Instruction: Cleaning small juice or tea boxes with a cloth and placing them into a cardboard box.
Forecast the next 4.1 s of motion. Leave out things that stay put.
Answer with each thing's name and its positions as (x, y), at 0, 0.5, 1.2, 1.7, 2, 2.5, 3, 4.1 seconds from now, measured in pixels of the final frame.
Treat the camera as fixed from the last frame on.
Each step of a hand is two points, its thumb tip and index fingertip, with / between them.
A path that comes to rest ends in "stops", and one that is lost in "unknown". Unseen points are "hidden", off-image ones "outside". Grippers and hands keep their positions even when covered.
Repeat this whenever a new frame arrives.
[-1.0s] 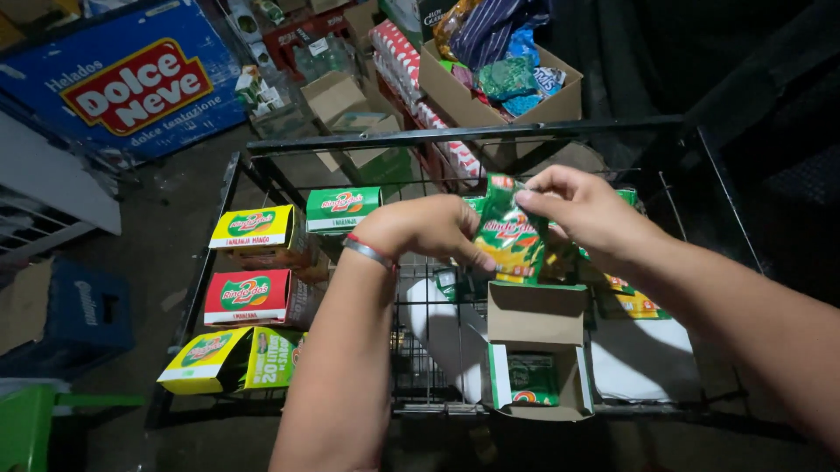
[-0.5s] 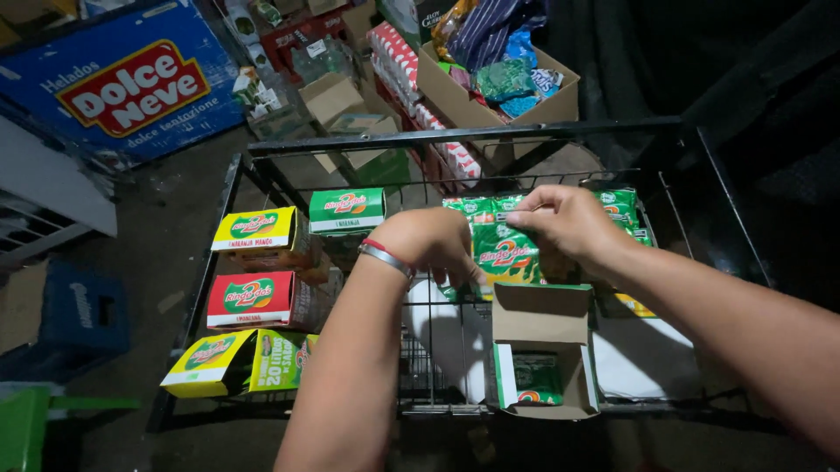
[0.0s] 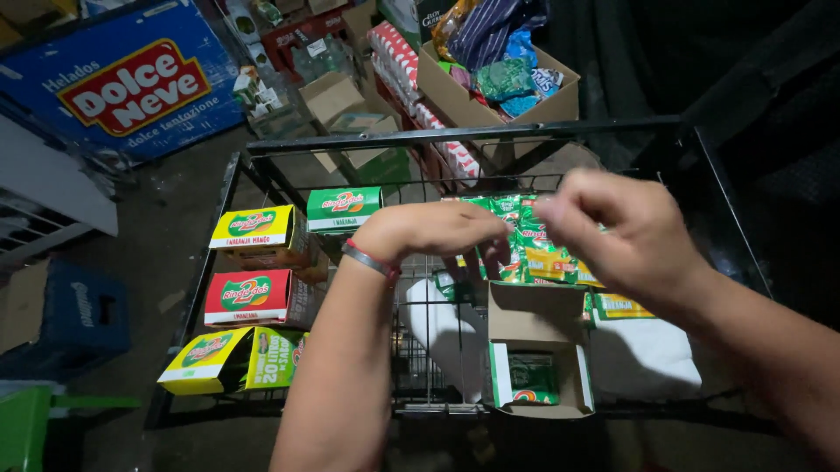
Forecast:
green cardboard juice box: (539, 357) (540, 341) (549, 342) (548, 341) (556, 332) (559, 351) (545, 345) (567, 350)
green juice powder sachet: (533, 379) hidden hidden hidden hidden (609, 185) (587, 177) (556, 184)
left hand: (505, 221)/(500, 250) (527, 322)/(511, 319) (549, 324)/(527, 321) (542, 321)/(557, 320) (539, 314)/(534, 310) (532, 307)/(523, 306) (504, 288)/(525, 281) (547, 212)/(528, 208)
right hand: (537, 209)/(551, 238) (547, 399)/(554, 384) (524, 399)/(520, 399) (547, 403)/(536, 401) (572, 399)/(552, 393) (634, 182)/(639, 165) (589, 164)/(602, 159) (565, 204)/(579, 167)

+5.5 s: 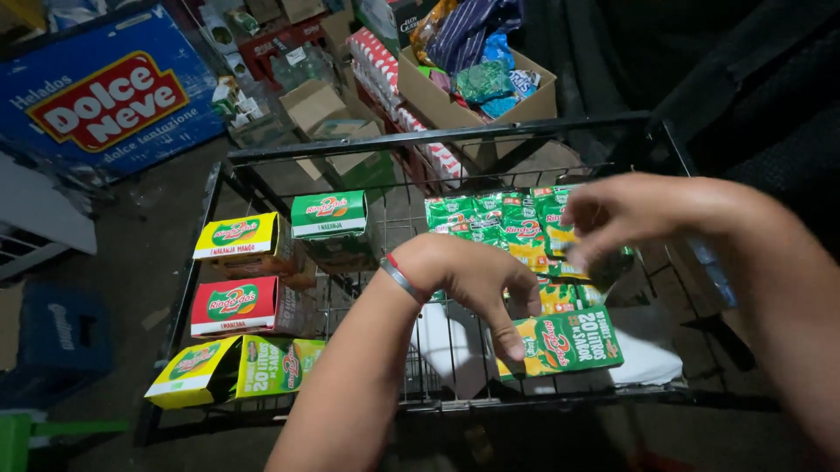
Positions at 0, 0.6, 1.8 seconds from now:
green cardboard juice box: (560, 344) (524, 327) (540, 254)
left hand: (516, 359)/(532, 318) (464, 325)/(496, 303) (511, 260)/(541, 245)
right hand: (581, 260)/(570, 230) (596, 282)/(575, 272) (607, 151)/(644, 122)

